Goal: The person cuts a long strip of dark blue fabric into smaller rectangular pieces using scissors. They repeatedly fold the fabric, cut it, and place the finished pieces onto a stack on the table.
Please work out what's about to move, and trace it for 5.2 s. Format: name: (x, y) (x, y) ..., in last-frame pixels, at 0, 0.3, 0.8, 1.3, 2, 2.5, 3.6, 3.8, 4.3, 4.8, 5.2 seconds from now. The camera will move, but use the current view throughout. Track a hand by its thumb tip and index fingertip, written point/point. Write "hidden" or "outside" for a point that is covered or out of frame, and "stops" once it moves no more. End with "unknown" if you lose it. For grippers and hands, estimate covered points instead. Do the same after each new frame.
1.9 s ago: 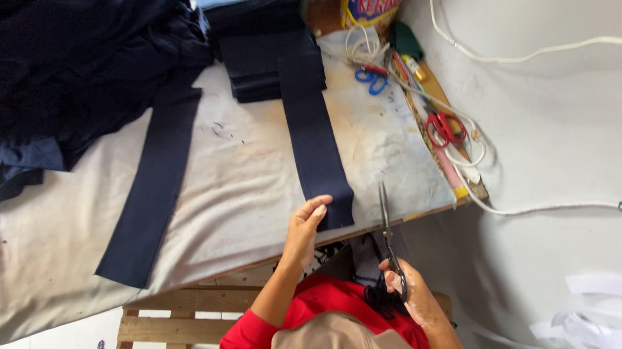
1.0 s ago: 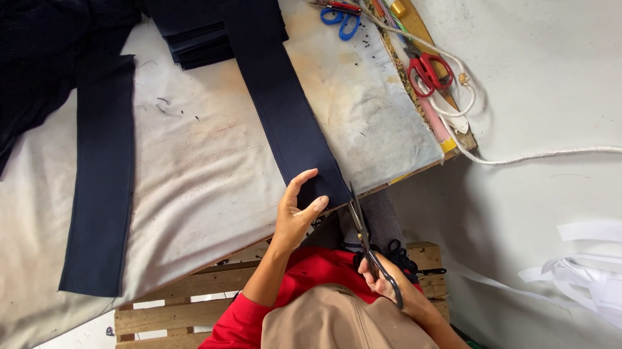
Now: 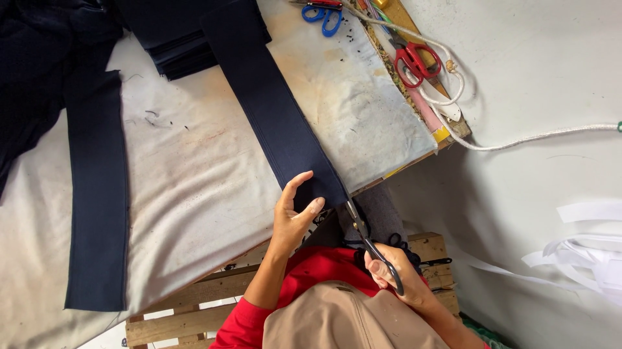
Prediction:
long navy fabric strip: (272, 109) (271, 107) (274, 118) (275, 127) (274, 130) (275, 136) (287, 128) (281, 124) (282, 129) stops
large black tailor scissors: (363, 238) (364, 236) (360, 238) (355, 237) (354, 237) (352, 230) (354, 224) (351, 227) (346, 223) stops
left hand: (320, 199)/(313, 177) (319, 198)/(311, 176) (319, 210)/(310, 183) (321, 216)/(314, 188) (320, 217)/(303, 181) (320, 221)/(306, 183) (311, 189)/(317, 160) (312, 190)/(312, 164) (313, 199)/(310, 168) (313, 198)/(309, 167) (308, 191)/(308, 167)
right hand: (368, 263)/(371, 271) (363, 261)/(380, 271) (364, 265)/(367, 269) (358, 258)/(362, 269) (353, 265)/(360, 269) (364, 245)/(348, 257) (354, 249)/(360, 262) (346, 251)/(352, 264) (344, 251)/(344, 254) (337, 243)/(349, 259) (340, 249)/(348, 264)

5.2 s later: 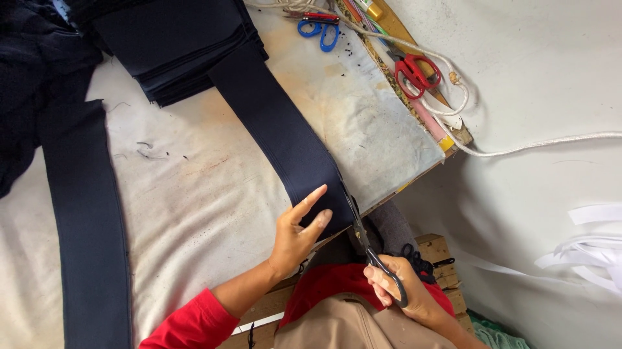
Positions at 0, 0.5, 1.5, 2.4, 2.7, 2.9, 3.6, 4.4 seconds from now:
long navy fabric strip: (294, 155) (302, 161) (308, 171) (310, 178) (316, 180) (316, 182) (316, 182) (321, 185)
large black tailor scissors: (364, 242) (366, 238) (373, 248) (373, 252) (370, 245) stops
left hand: (328, 213)/(325, 188) (335, 225)/(316, 182) (334, 230)/(327, 189) (334, 231)/(327, 195) (339, 237)/(322, 190) stops
right hand: (364, 269)/(374, 284) (374, 254)/(363, 270) (378, 273)/(374, 283) (370, 274)/(385, 291) (378, 271)/(371, 281) (377, 265)/(367, 277) (368, 264)/(379, 281) (376, 266)/(375, 278)

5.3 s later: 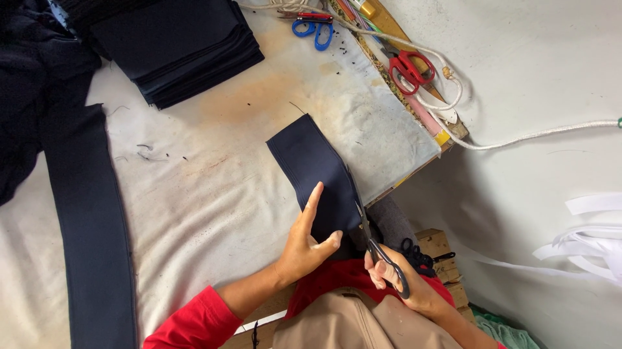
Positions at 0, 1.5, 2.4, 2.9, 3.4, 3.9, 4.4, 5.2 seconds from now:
long navy fabric strip: (326, 192) (321, 188) (320, 192) (325, 195) (323, 196) (328, 200) (329, 199) (339, 208)
left hand: (337, 233)/(320, 185) (333, 230)/(310, 184) (328, 222)/(311, 181) (332, 231)/(313, 183) (325, 215)/(311, 184) (333, 231)/(309, 182) (333, 230)/(308, 182) (340, 241)/(324, 191)
right hand: (375, 261)/(369, 270) (373, 258)/(370, 264) (371, 266)/(373, 272) (373, 258)/(372, 268) (367, 263)/(382, 277) (376, 263)/(369, 269) (367, 263)/(380, 275) (372, 259)/(373, 270)

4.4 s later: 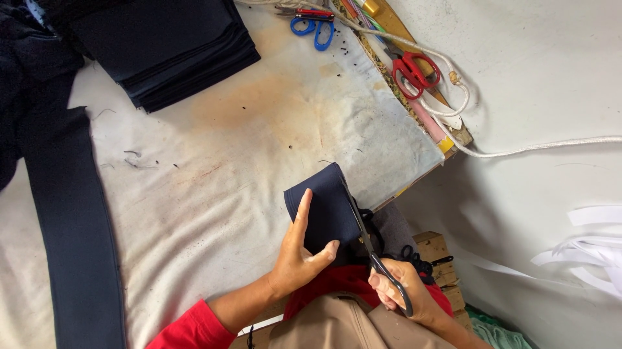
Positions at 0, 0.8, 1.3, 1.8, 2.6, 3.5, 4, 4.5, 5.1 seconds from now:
long navy fabric strip: (328, 211) (339, 221) (341, 223) (346, 226) (253, 180) (293, 219) (331, 255) (314, 247) (316, 244)
large black tailor scissors: (369, 247) (374, 249) (374, 243) (378, 240) (382, 117) (383, 112) stops
left hand: (333, 244)/(307, 193) (340, 255)/(324, 203) (342, 260)/(330, 207) (344, 264)/(336, 211) (225, 164)/(164, 133) (254, 168)/(240, 137) (345, 246)/(349, 213) (305, 204)/(306, 183) (314, 216)/(313, 192)
right hand: (367, 276)/(380, 289) (373, 276)/(374, 285) (375, 279)/(367, 274) (377, 266)/(381, 279) (385, 160)/(392, 132) (345, 259)/(336, 258) (341, 235)/(332, 223) (384, 290)/(376, 296) (326, 208)/(326, 208)

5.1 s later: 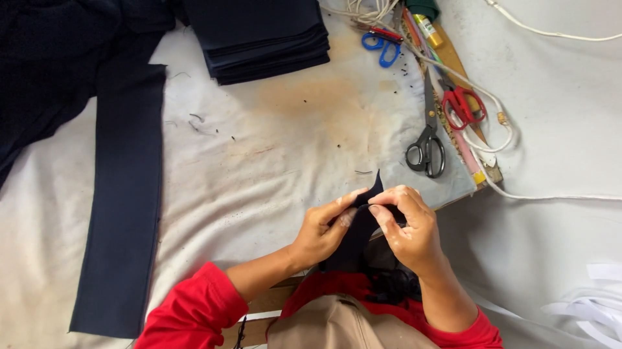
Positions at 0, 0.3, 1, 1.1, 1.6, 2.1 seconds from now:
long navy fabric strip: (355, 236) (356, 238) (355, 242) (357, 243) (362, 245) (339, 184)
left hand: (354, 210)/(361, 187) (349, 218)/(359, 199) (352, 218)/(361, 208) (352, 219)/(361, 210) (367, 228)/(371, 210) (303, 150)/(296, 132)
right hand: (373, 204)/(373, 204) (372, 204)/(374, 205) (387, 216)/(393, 214) (392, 216)/(395, 215) (391, 220)/(393, 213) (371, 196)/(365, 188)

